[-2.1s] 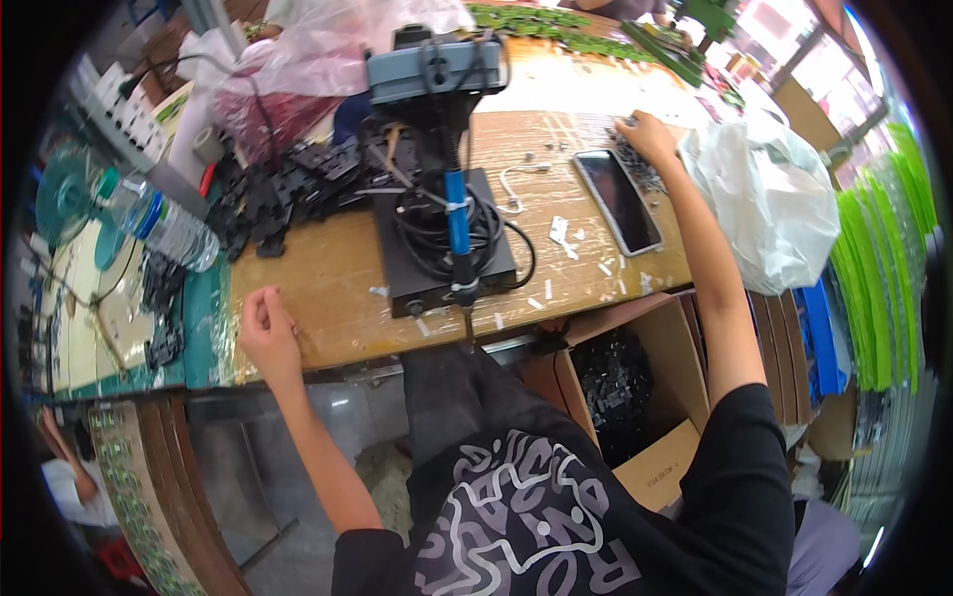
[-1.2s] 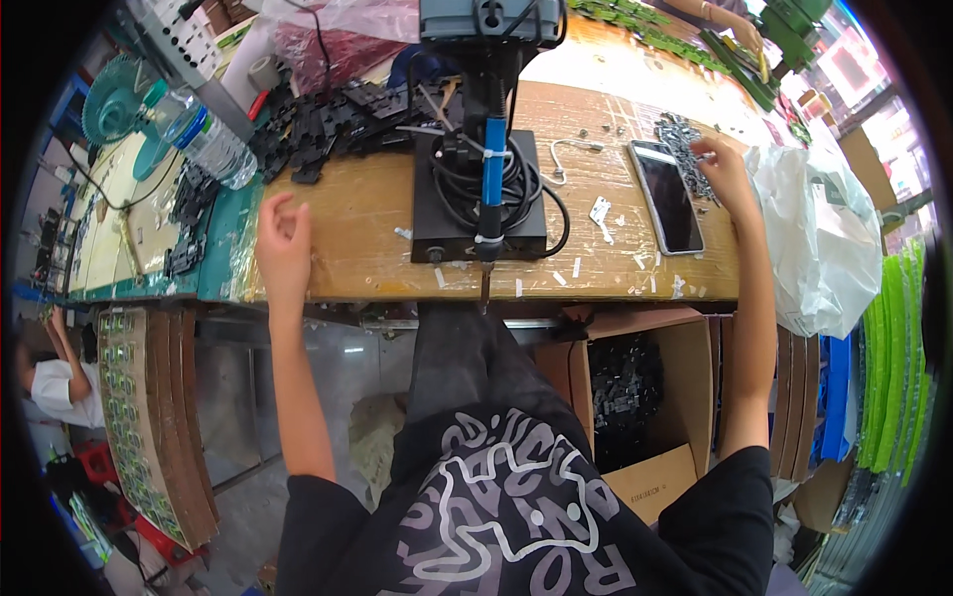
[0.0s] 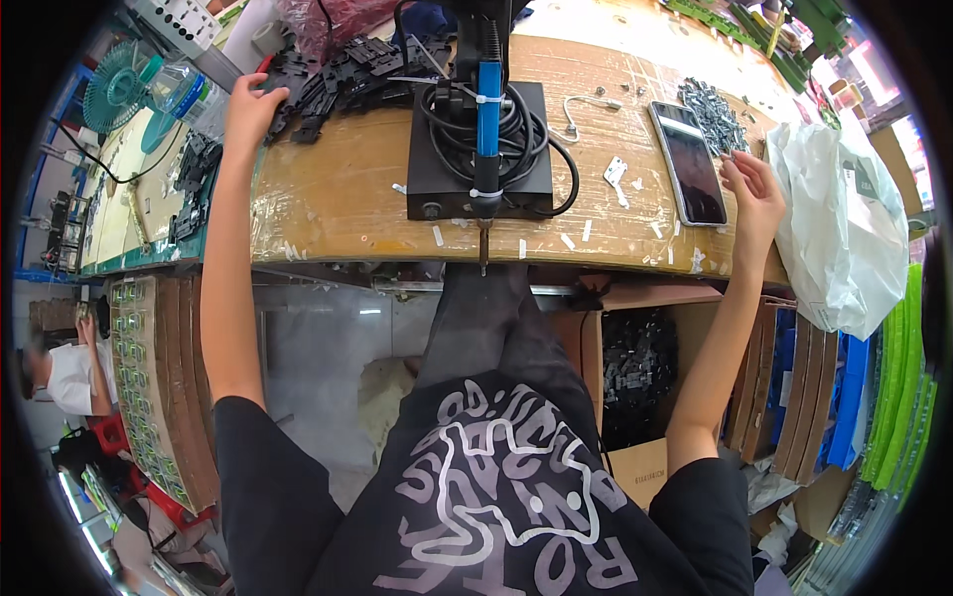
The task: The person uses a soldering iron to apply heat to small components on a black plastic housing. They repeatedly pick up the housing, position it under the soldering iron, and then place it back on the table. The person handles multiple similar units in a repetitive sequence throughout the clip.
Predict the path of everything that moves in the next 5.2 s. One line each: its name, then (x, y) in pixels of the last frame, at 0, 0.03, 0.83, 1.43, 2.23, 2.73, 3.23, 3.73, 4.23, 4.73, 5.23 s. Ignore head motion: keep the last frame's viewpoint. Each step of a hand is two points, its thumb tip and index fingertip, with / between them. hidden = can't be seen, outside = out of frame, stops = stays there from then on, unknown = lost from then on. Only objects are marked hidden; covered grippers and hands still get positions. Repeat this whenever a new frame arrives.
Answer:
black plastic housing: (277, 92) (278, 94) (484, 355) (444, 339) (450, 375) (458, 393) (459, 408) (459, 409) (489, 410) (459, 413) (491, 353)
small silver metal pin: hidden hidden (566, 328) (552, 338) (540, 335) (543, 344) (541, 352) (544, 355) (570, 357) hidden hidden
left hand: (286, 89)/(265, 79) (280, 90)/(260, 81) (431, 358)/(528, 345) (502, 352)/(458, 311) (509, 369)/(459, 345) (516, 380)/(470, 360) (521, 390)/(473, 371) (521, 390)/(474, 374) (520, 377)/(504, 334) (491, 379)/(518, 383) (484, 307)/(482, 303)
right hand: (731, 162)/(733, 151) (730, 167)/(732, 156) (559, 344)/(584, 320) (548, 352)/(568, 333) (539, 339)/(560, 329) (543, 346)/(564, 336) (544, 354)/(564, 343) (544, 356)/(564, 345) (570, 358)/(586, 345) (526, 388)/(535, 372) (501, 349)/(499, 339)

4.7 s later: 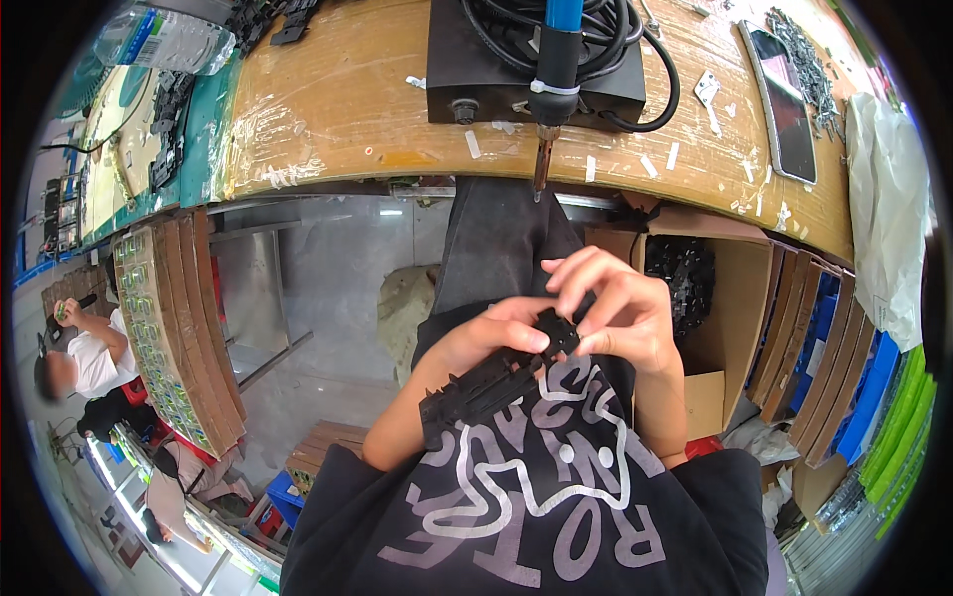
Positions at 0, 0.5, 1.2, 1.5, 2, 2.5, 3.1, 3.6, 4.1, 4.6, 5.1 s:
black plastic housing: (494, 378) (535, 298) (537, 292) (538, 291) (539, 294) (538, 290) (537, 286) stops
left hand: (536, 339)/(568, 340) (529, 239)/(525, 233) stops
right hand: (579, 352)/(591, 332) (547, 293)/(545, 278) (549, 283)/(548, 270) stops

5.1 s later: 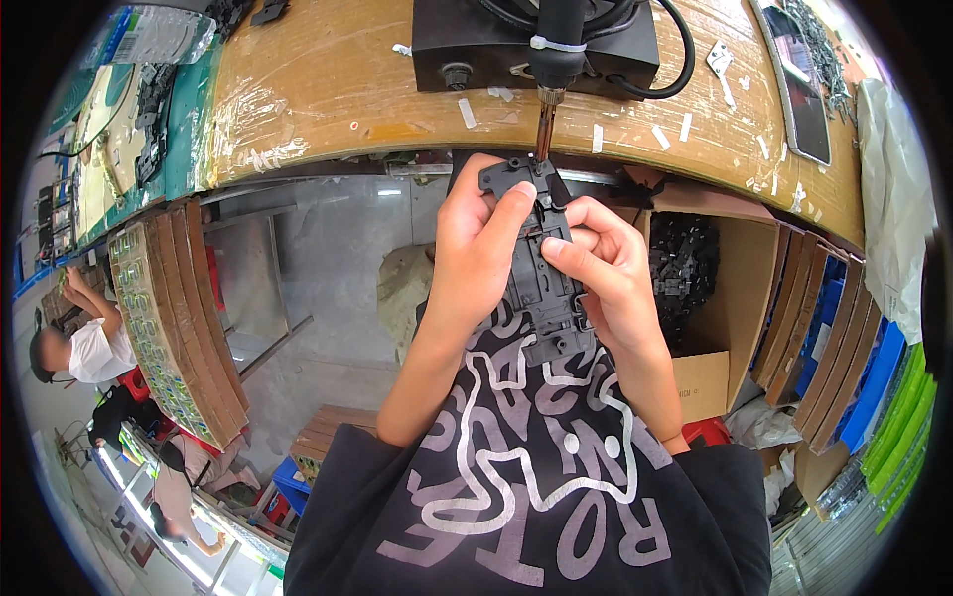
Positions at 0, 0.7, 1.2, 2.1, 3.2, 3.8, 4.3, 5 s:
black plastic housing: (539, 259) (541, 261) (704, 255) hidden hidden hidden hidden hidden
black plastic housing: hidden hidden hidden outside (212, 66) (330, 223) (459, 298) (452, 331)
small silver metal pin: hidden hidden hidden hidden hidden hidden (625, 311) (600, 296)
left hand: (526, 183)/(524, 175) (527, 186)/(525, 177) (323, 186)/(333, 178) outside (160, 52)/(189, 27) (299, 179)/(392, 111) (419, 284)/(403, 192) (492, 342)/(480, 289)
right hand: (555, 242)/(552, 231) (553, 244)/(552, 231) (721, 259)/(723, 263) (867, 232)/(877, 232) (830, 117)/(834, 112) (851, 202)/(860, 189) (619, 321)/(644, 297) (571, 315)/(560, 302)

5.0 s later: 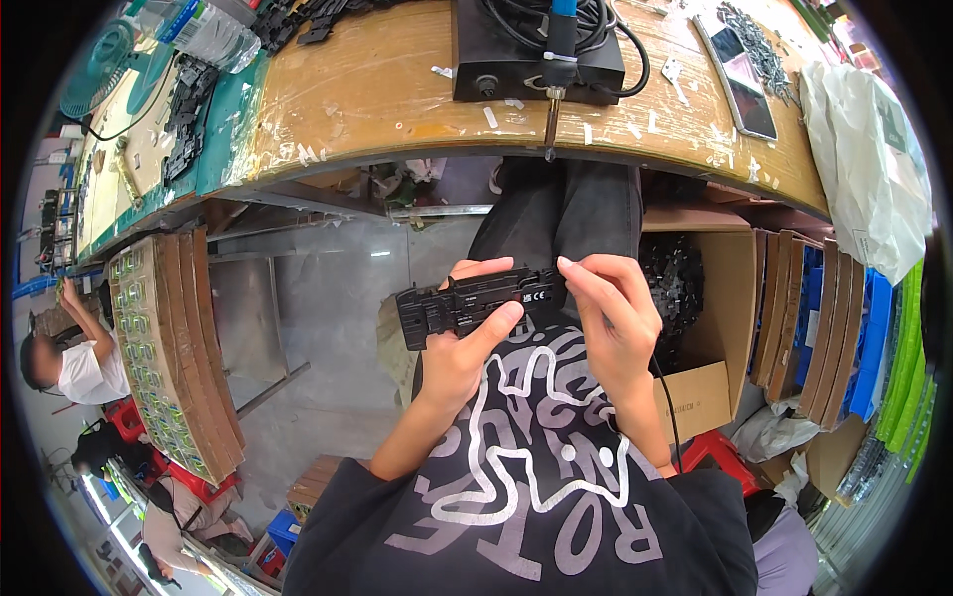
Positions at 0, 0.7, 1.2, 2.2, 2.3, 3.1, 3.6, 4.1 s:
black plastic housing: (479, 302) (484, 276) (514, 286) (527, 296) (531, 291) (544, 244) stops
small silver metal pin: (605, 253) (583, 246) (591, 251) hidden hidden hidden hidden hidden
left hand: (517, 308)/(502, 264) (518, 289)/(494, 241) (544, 296)/(527, 255) (542, 254)/(559, 250) (543, 251)/(555, 244) (537, 200)/(536, 189) (542, 200)/(539, 185) (539, 195)/(537, 179)
right hand: (582, 284)/(573, 263) (585, 255)/(596, 240) (596, 253)/(607, 243) (575, 236)/(577, 211) (574, 230)/(579, 200) unknown

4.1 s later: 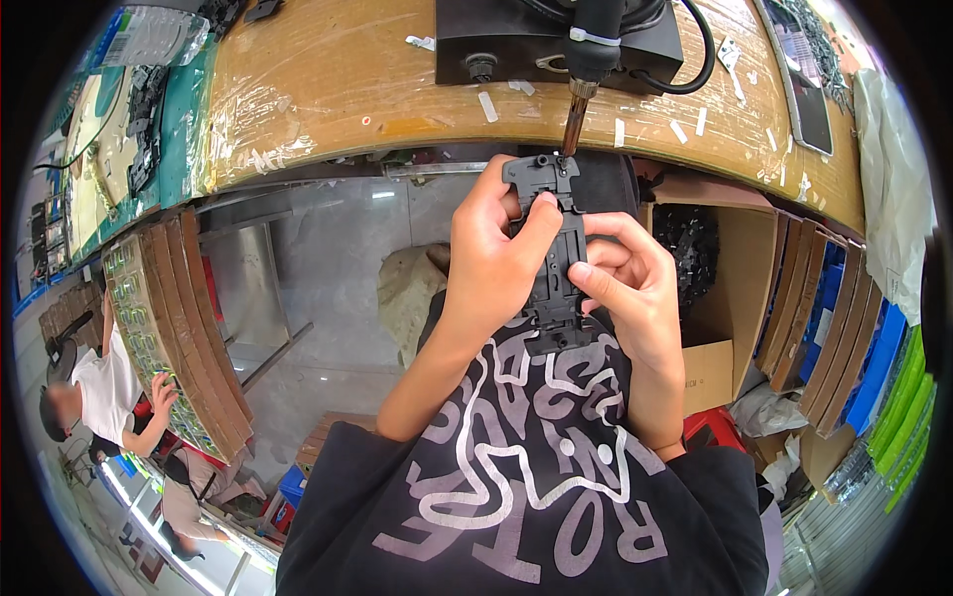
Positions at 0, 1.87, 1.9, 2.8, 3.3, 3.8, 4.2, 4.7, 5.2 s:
black plastic housing: (552, 253) (555, 257) (555, 257) (554, 257) (558, 263) (606, 248) (690, 253) hidden hidden
left hand: (550, 201)/(549, 179) (551, 202)/(551, 175) (551, 202)/(551, 176) (549, 200)/(548, 181) (553, 206)/(551, 192) (534, 225)/(519, 212) (291, 36)/(292, 35) outside outside
right hand: (576, 267)/(573, 229) (579, 268)/(578, 231) (580, 268)/(578, 231) (576, 268)/(575, 230) (578, 275)/(578, 237) (630, 263)/(636, 239) (694, 258)/(690, 257) (713, 250)/(710, 248) (843, 168)/(853, 159)

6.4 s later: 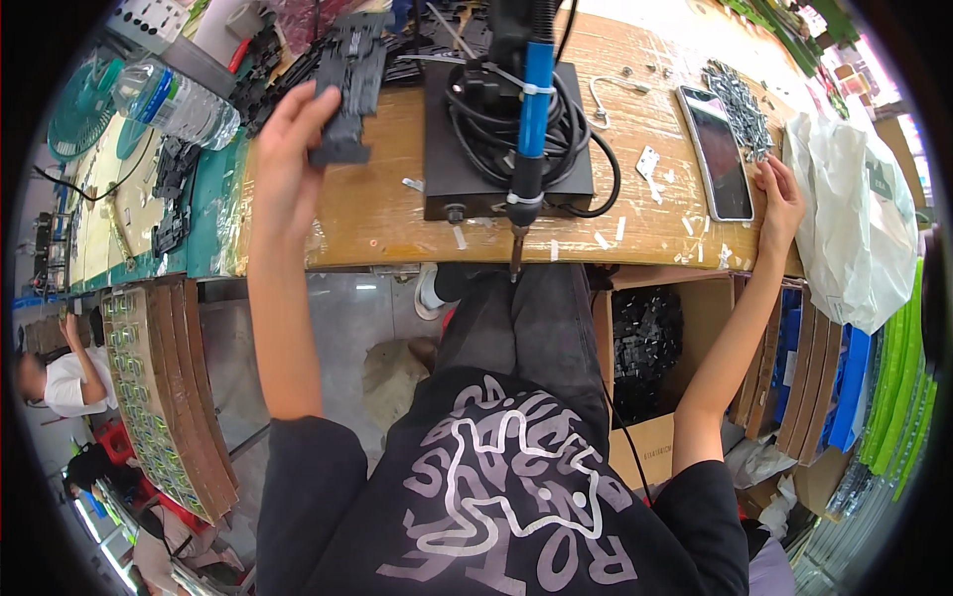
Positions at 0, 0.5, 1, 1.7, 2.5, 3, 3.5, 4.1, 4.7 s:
black plastic housing: (348, 86) (362, 253) (511, 369) (523, 388) (512, 437) (501, 354) stops
small silver metal pin: hidden hidden (710, 283) (577, 357) hidden hidden hidden hidden hidden
left hand: (333, 100)/(333, 83) (369, 283)/(359, 237) (486, 397)/(486, 368) (505, 403)/(518, 379) (524, 381)/(541, 375) (506, 313)/(509, 306) (509, 305)/(509, 294) stops
right hand: (765, 167)/(766, 157) (774, 174)/(774, 164) (701, 290)/(718, 281) (584, 358)/(591, 350) (568, 391)/(565, 376) (547, 319)/(541, 300) (525, 361)/(531, 344) stops

